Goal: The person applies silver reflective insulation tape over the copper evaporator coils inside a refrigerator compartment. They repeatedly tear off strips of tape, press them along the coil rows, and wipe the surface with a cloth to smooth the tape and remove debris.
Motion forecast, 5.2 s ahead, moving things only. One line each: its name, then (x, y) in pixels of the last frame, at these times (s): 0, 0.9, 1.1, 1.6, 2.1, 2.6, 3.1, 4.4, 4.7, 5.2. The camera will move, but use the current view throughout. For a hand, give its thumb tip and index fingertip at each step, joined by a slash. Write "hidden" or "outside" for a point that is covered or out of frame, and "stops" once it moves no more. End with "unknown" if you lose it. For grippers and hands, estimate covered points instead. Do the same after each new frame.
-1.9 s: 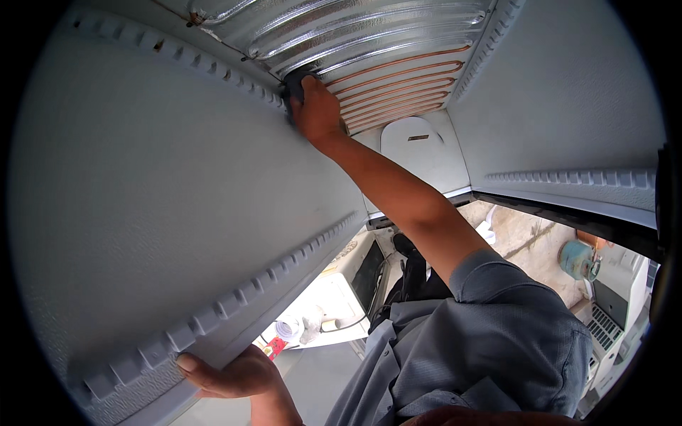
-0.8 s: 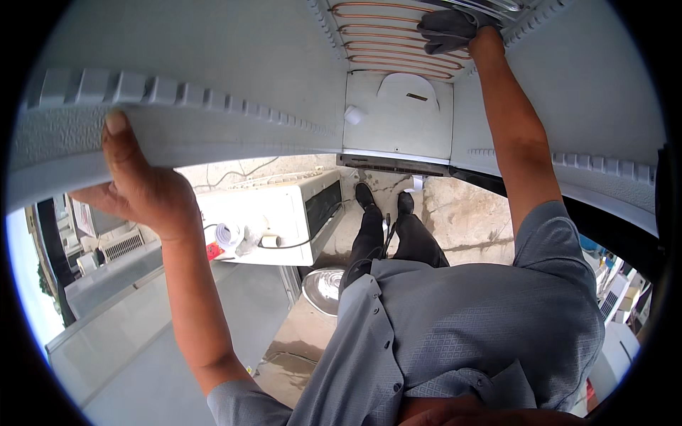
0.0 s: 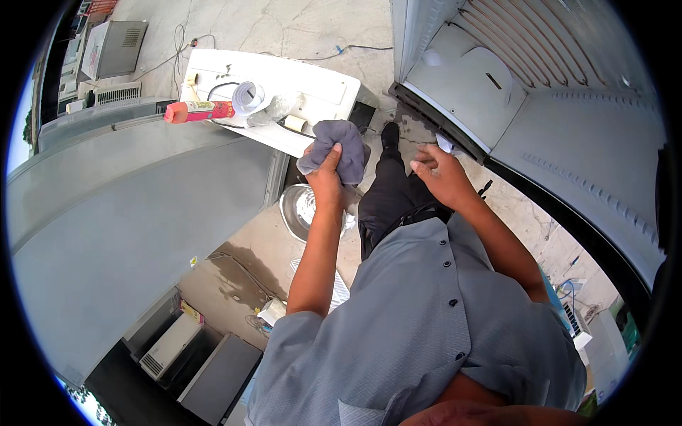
gray cloth: (337, 147) hidden hidden (306, 120) stops
silver foil tape strip: (489, 51) (489, 51) (489, 51) (504, 66) (517, 74) (567, 74) (501, 174) (524, 236) (552, 231) (528, 256)
left hand: (338, 145)/(328, 139) (374, 190)/(375, 177) (361, 199)/(362, 191) (357, 183)/(355, 178) (359, 171)/(357, 166) (408, 141)/(410, 136) (485, 171)/(481, 168) (544, 211)/(543, 194) (546, 236)/(553, 220) (546, 226)/(552, 222)
right hand: (414, 165)/(420, 149) (494, 126)/(494, 128) (504, 114)/(506, 117) (503, 102)/(504, 108) (518, 102)/(515, 109) (561, 100)/(560, 105) (478, 184)/(490, 186) (546, 229)/(542, 226) (549, 226)/(545, 228) (552, 226)/(548, 229)

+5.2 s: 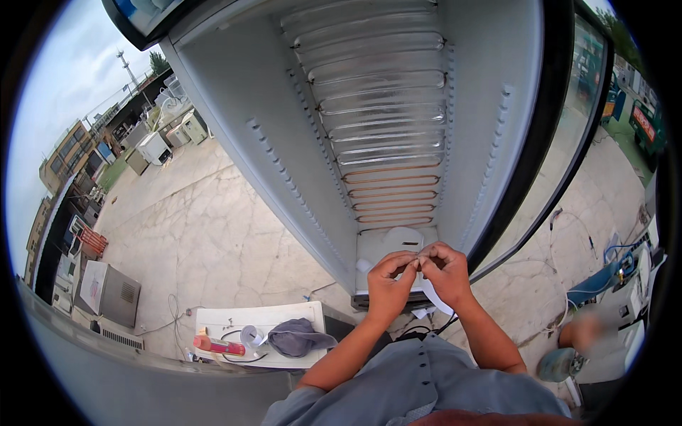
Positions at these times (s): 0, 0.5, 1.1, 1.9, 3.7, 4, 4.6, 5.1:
silver foil tape strip: (423, 283) (428, 288) (430, 292) (421, 292) (432, 294) (430, 285) (435, 254) (413, 263)
left hand: (415, 264)/(416, 259) (411, 261)/(414, 258) (411, 260)/(415, 259) (411, 264)/(413, 260) (412, 262)/(417, 260) (406, 258)/(414, 255) (398, 264)/(404, 261) (405, 271)/(405, 271)
right hand: (421, 261)/(421, 264) (419, 261)/(419, 260) (421, 262)/(421, 261) (419, 264)/(419, 261) (427, 263)/(426, 261) (434, 257)/(432, 259) (449, 247)/(446, 253) (426, 261)/(427, 265)

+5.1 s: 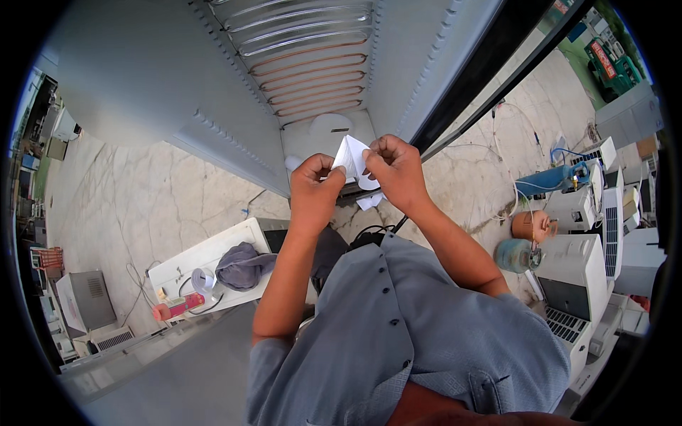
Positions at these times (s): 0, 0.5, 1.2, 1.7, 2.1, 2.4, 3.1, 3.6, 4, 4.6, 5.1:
silver foil tape strip: (350, 158) (308, 152) (299, 116) (266, 95) (395, 36) (300, 49) (319, 119) (308, 66) (304, 59) stops
white tape backing paper: hidden (389, 157) (401, 180) (408, 205) (470, 149) (439, 171) (384, 140) (377, 114) (352, 94) (365, 95) (365, 94)
left hand: (341, 169)/(340, 170) (255, 161)/(257, 138) (155, 100)/(181, 53) (131, 10)/outside outside outside (258, 111)/(258, 111) (254, 74)/(256, 72) (250, 68)/(253, 66) stops
right hand: (366, 154)/(368, 159) (422, 159)/(418, 163) (425, 188)/(421, 193) (435, 220)/(433, 226) (416, 171)/(452, 135) (365, 130)/(374, 109) (391, 132)/(395, 133) (370, 56)/(376, 58) (366, 49)/(373, 50) (365, 44)/(373, 46) (363, 42)/(373, 44)

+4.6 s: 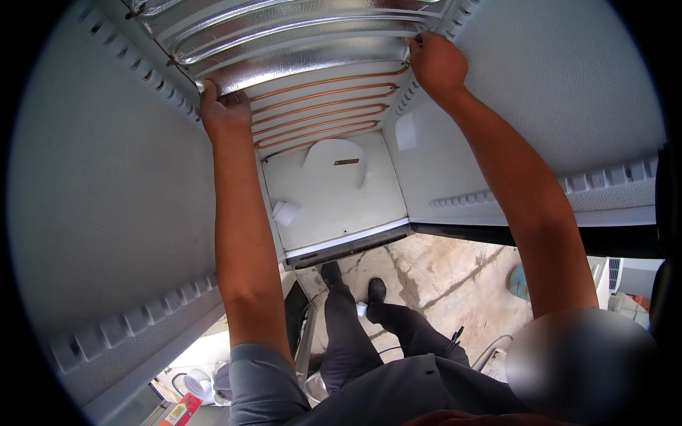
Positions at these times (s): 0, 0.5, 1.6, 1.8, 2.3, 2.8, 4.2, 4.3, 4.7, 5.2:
silver foil tape strip: (311, 56) (306, 56) (303, 58) (304, 56) (303, 59) (304, 59) (295, 62) (298, 64) (307, 60) (304, 61)
white tape backing paper: (406, 130) (404, 128) (401, 125) (401, 122) (398, 118) (397, 111) (401, 109) (399, 111) (401, 103) (402, 105)
left hand: (203, 82)/(211, 78) (203, 83)/(209, 78) (203, 83)/(208, 78) (203, 84)/(210, 79) (205, 83)/(210, 79) (205, 81)/(212, 81) (343, 74)/(369, 51) (349, 71)/(373, 48) (272, 87)/(286, 57) (220, 104)/(216, 79)

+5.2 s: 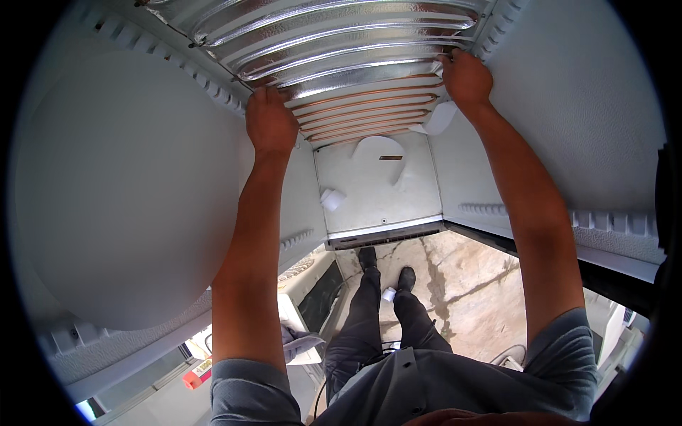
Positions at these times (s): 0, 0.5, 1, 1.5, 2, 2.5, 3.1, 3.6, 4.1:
silver foil tape strip: (352, 77) (349, 75) (358, 71) (373, 65) (377, 68) (372, 60) (370, 63) (377, 66) (379, 72)
white tape backing paper: (438, 118) (440, 116) (458, 124) (452, 233) (462, 260) (437, 284) (444, 296) (441, 301) (437, 296)
left hand: (278, 110)/(275, 89) (407, 86)/(430, 71) (412, 85)/(437, 70) (421, 82)/(449, 70) (434, 82)/(454, 69) (428, 75)/(447, 64) (426, 78)/(445, 69) (427, 87)/(447, 72) (432, 95)/(451, 84)
right hand: (442, 58)/(453, 64) (444, 59)/(452, 64) (460, 108)/(469, 114) (452, 260)/(457, 261) (447, 266)/(450, 267) (451, 275)/(453, 275) (451, 278)/(452, 279) (447, 284)/(449, 285) (442, 276)/(443, 277)

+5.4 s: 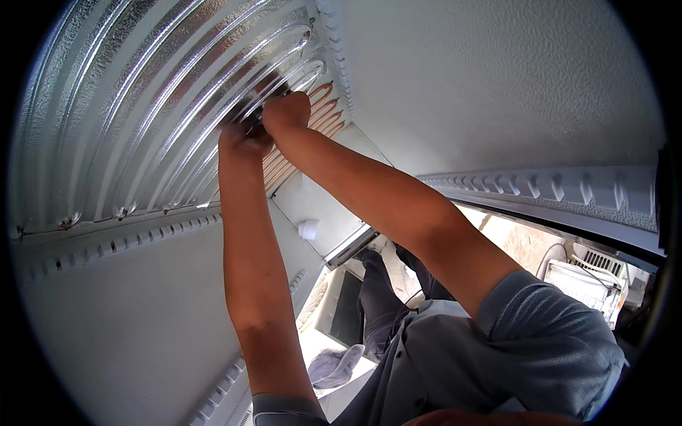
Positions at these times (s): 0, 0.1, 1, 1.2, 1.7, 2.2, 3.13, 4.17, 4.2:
silver foil tape strip: (253, 112) (255, 111) (257, 124) (254, 125) (239, 147) (243, 143) (260, 126) stops
left hand: (239, 104)/(253, 95) (244, 105)/(258, 96) (240, 137)/(248, 130) (233, 141)/(243, 134) (208, 176)/(216, 169) (199, 187)/(206, 180) (213, 176)/(219, 167) (220, 168)/(230, 162) (217, 175)/(226, 169)
right hand: (277, 99)/(278, 105) (280, 103)/(279, 110) (275, 113)/(271, 111) (275, 118)/(274, 115) (240, 164)/(251, 157) (276, 108)/(273, 109) (308, 84)/(306, 88) (298, 88)/(302, 97) (296, 87)/(299, 98)

